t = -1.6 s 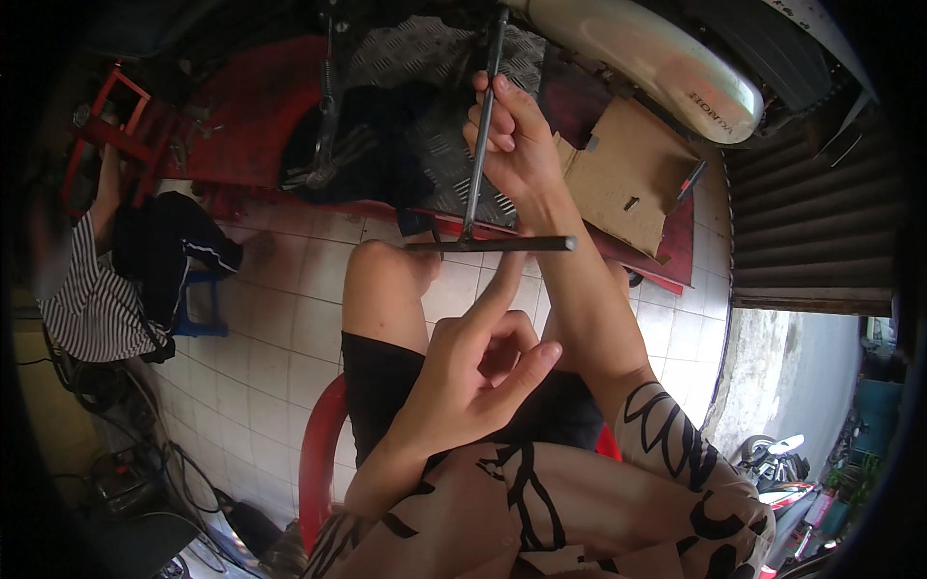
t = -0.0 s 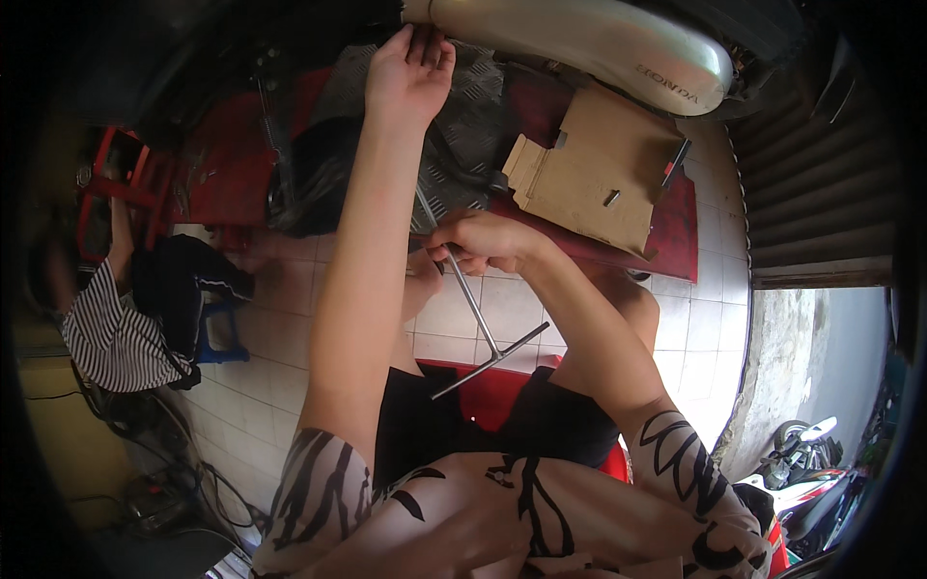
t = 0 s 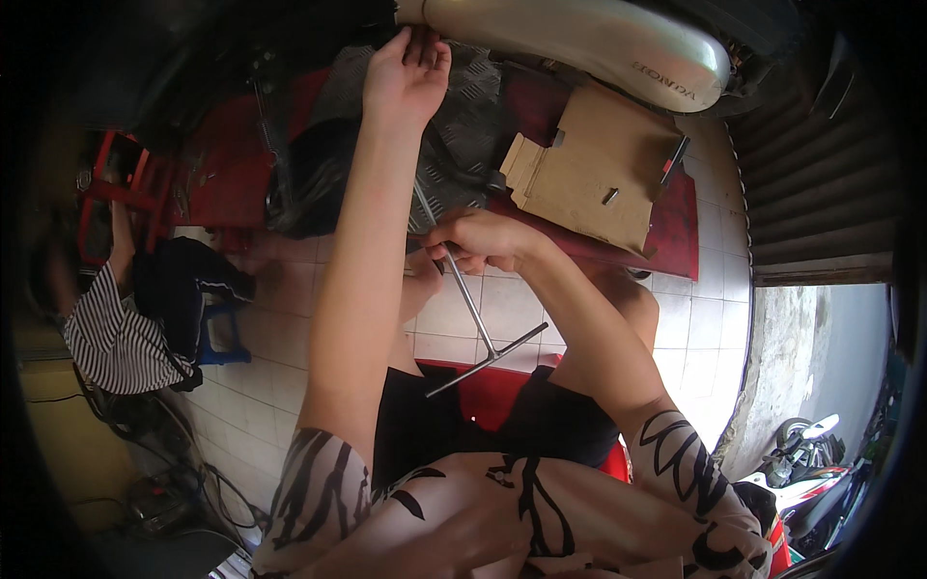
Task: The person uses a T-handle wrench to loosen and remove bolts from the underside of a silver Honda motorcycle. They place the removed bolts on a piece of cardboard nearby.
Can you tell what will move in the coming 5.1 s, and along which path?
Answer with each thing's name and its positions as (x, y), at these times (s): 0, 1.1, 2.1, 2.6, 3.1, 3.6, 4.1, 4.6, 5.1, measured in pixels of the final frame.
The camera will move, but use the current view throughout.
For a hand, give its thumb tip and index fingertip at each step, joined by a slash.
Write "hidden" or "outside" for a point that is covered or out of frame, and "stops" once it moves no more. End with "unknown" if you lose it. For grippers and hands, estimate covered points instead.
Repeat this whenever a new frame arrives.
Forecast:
metal T-handle wrench: (453, 269) (497, 185) (485, 166) (483, 168) (487, 167) (491, 167) (474, 160) (457, 157) (468, 166)
left hand: (399, 34)/(410, 29) (492, 293)/(492, 255) (504, 282)/(504, 263) (497, 290)/(501, 265) (507, 286)/(508, 261) (515, 263)/(491, 272) (472, 260)/(461, 283) (382, 241)/(406, 221) (495, 298)/(498, 268)
right hand: (429, 247)/(446, 255) (481, 128)/(501, 158) (478, 109)/(485, 140) (479, 109)/(485, 140) (484, 100)/(491, 133) (485, 96)/(489, 127) (467, 95)/(466, 125) (445, 155)/(435, 182) (456, 151)/(455, 176)

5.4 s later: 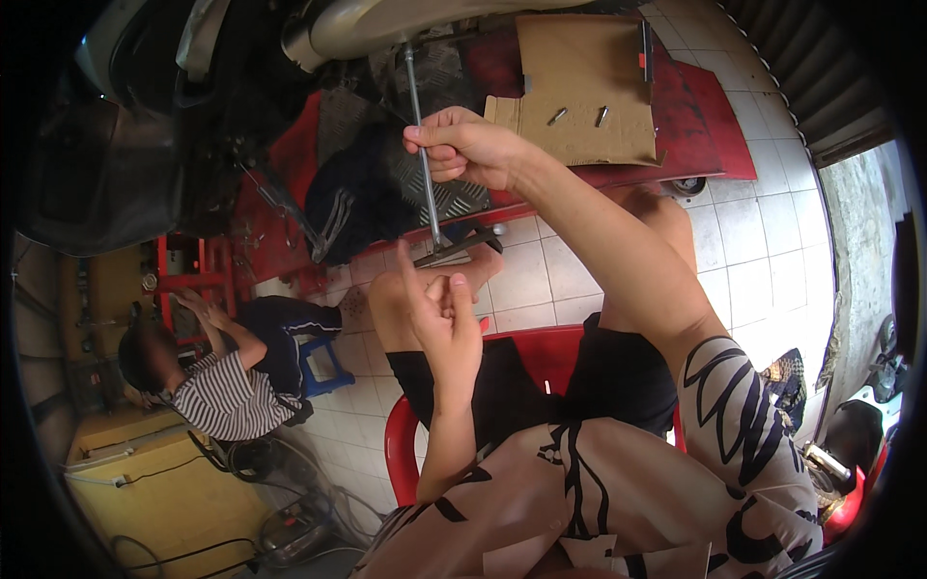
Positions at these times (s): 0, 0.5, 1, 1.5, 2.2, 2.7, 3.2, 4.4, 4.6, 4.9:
metal T-handle wrench: (423, 151) (422, 146) (418, 150) (417, 148) (422, 146) (420, 132) (414, 146) (421, 144) (433, 144) (412, 139)
left hand: (462, 275)/(408, 243) (421, 262)/(382, 236) (470, 258)/(468, 240) (508, 276)/(455, 226) (496, 286)/(439, 242) (429, 263)/(421, 248) (435, 261)/(378, 234) (485, 278)/(428, 246) (520, 287)/(465, 232) (481, 278)/(406, 238)
right hand: (408, 130)/(417, 152) (407, 119)/(412, 139) (410, 174)/(415, 190) (407, 141)/(410, 158) (409, 118)/(412, 136) (404, 117)/(405, 134) (398, 161)/(404, 176) (406, 120)/(407, 134) (411, 115)/(412, 128) (399, 116)/(402, 129)

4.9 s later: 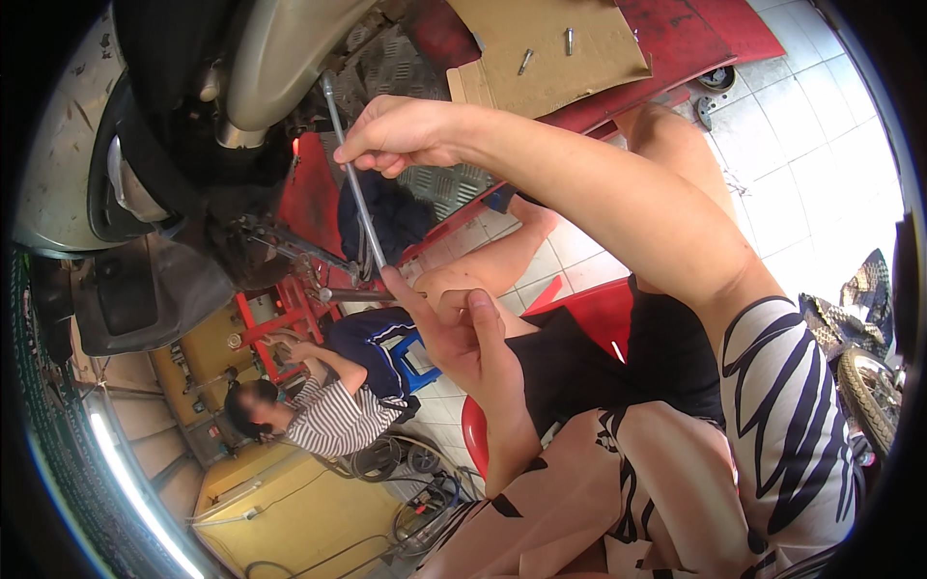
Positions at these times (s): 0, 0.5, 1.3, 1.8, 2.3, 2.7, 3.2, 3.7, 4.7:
metal T-handle wrench: (353, 181) (358, 184) (367, 186) (388, 171) (450, 240) (453, 241) (468, 210) (453, 112) (444, 113)
left hand: (472, 293)/(388, 277) (429, 282)/(361, 269) (506, 287)/(455, 257) (553, 346)/(568, 315) (309, 112)/(323, 86) (313, 101)/(323, 76) (427, 82)/(428, 67) (520, 227)/(498, 177) (523, 228)/(513, 220)
right hand: (340, 158)/(349, 168) (342, 205)/(362, 215) (349, 189)/(365, 199) (358, 158)/(381, 173) (445, 247)/(455, 253) (449, 244)/(459, 250) (447, 212)/(462, 221) (419, 90)/(444, 108) (403, 79)/(428, 99)

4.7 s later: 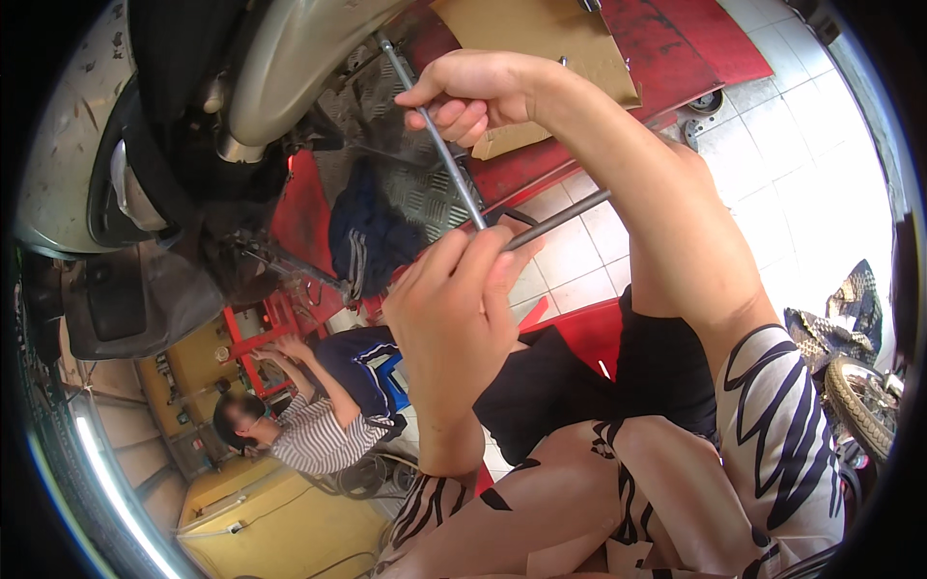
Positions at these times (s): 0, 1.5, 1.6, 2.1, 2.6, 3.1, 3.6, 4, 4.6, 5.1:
left hand: (507, 250)/(497, 243) (524, 262)/(473, 216) (514, 267)/(449, 218) (561, 286)/(482, 229) (566, 270)/(487, 214) (511, 249)/(519, 233) (533, 265)/(484, 228) (547, 273)/(473, 245) (546, 281)/(469, 248) (575, 275)/(505, 239)
right hand: (399, 103)/(422, 124) (402, 144)/(425, 160) (406, 141)/(429, 158) (397, 119)/(417, 136) (398, 110)/(413, 126) (406, 128)/(432, 149) (410, 133)/(433, 148) (408, 128)/(432, 142) (404, 110)/(426, 130) (400, 108)/(421, 124)

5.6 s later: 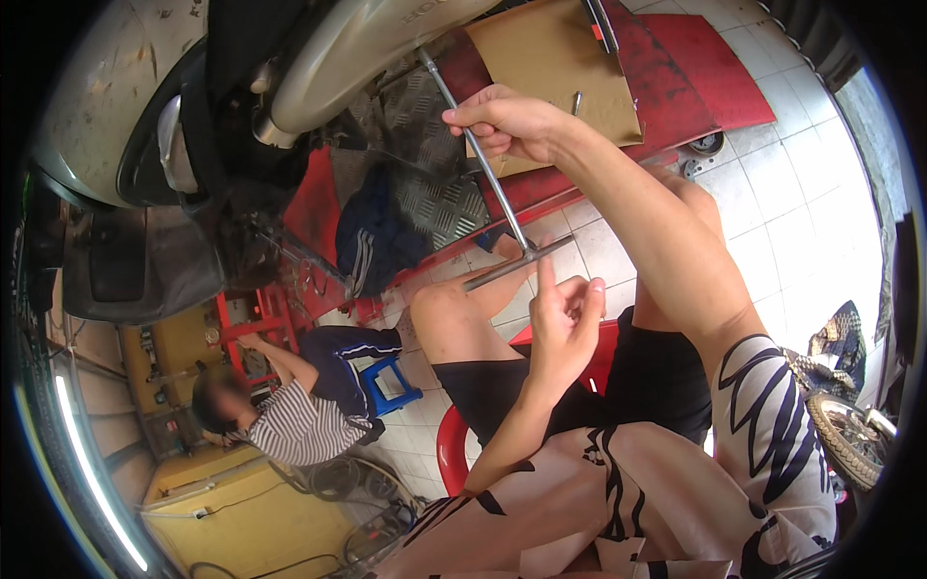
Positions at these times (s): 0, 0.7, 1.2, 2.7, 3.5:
metal T-handle wrench: (477, 149) (462, 158) (455, 163) (453, 165) (654, 244)
left hand: (593, 288)/(541, 237) (507, 259)/(550, 239) (518, 290)/(458, 261) (495, 278)/(529, 243) (579, 442)/(582, 430)
right hand: (442, 117)/(457, 134) (452, 161)/(461, 180) (433, 174)/(450, 181) (447, 144)/(457, 165) (642, 206)/(651, 248)

